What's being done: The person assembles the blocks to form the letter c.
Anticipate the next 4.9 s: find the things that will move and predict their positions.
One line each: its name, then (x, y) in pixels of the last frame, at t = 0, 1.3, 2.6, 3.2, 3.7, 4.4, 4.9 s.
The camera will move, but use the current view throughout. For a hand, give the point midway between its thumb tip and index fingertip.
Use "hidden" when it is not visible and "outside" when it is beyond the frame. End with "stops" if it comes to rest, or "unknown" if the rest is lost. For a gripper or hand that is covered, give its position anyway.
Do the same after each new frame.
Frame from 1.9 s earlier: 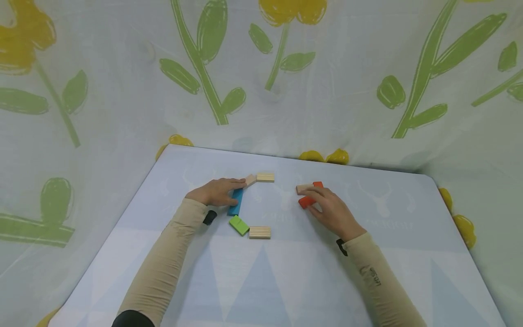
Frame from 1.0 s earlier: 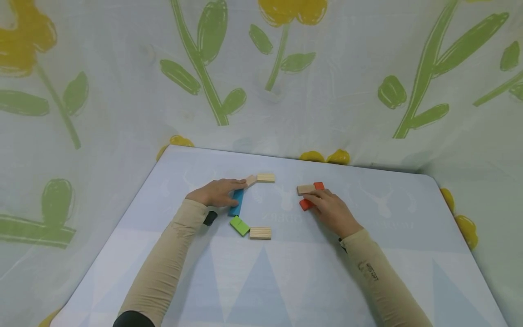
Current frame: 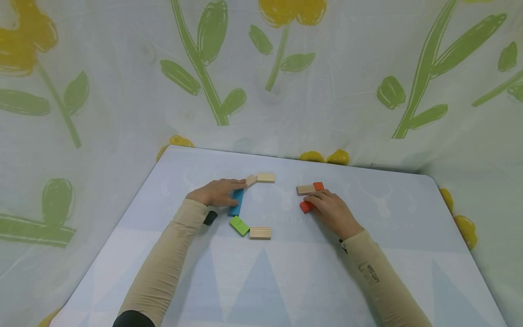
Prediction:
red rectangular block: (310, 205) (293, 215) (284, 227) stops
right hand: (308, 205) (292, 218) (282, 229) stops

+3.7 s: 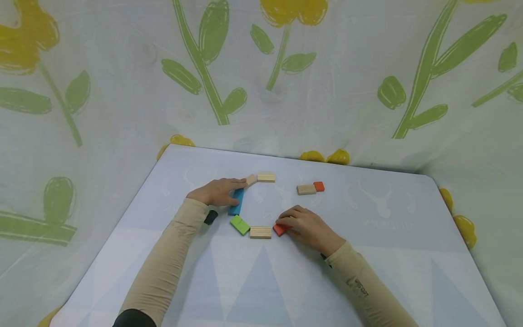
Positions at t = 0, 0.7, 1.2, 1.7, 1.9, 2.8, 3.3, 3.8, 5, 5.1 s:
right hand: (281, 229) (279, 228) (280, 228) (289, 215) (294, 210) (308, 191) (306, 187) (303, 188) (301, 193) (301, 193)

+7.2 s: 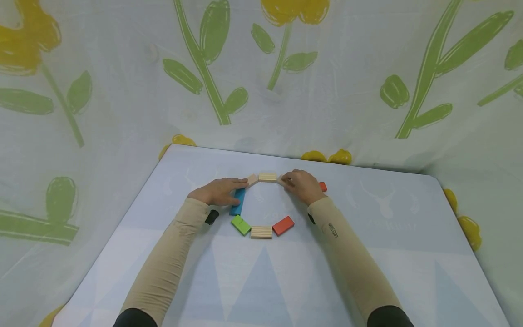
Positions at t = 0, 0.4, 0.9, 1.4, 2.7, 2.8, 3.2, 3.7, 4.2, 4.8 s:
small red cube: (322, 186) (322, 186) (322, 186) hidden (320, 187) (320, 187) (320, 187) (321, 187) (324, 183) (309, 189)
right hand: (282, 185) (281, 184) (281, 183) (295, 179) (318, 188) (318, 188) (317, 188) (317, 188) (322, 184) (306, 191)

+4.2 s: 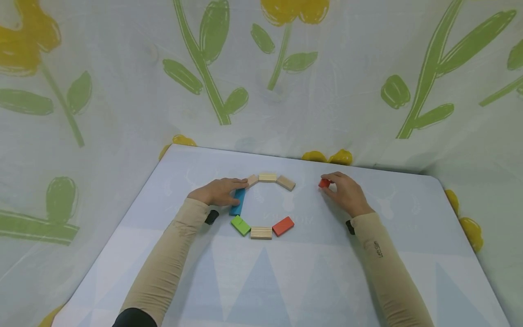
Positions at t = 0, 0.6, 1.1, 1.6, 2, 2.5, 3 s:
small red cube: (324, 183) (309, 190) (298, 200) (296, 210) (295, 212) (294, 214) hidden
right hand: (322, 184) (306, 191) (294, 203) (293, 214) stops

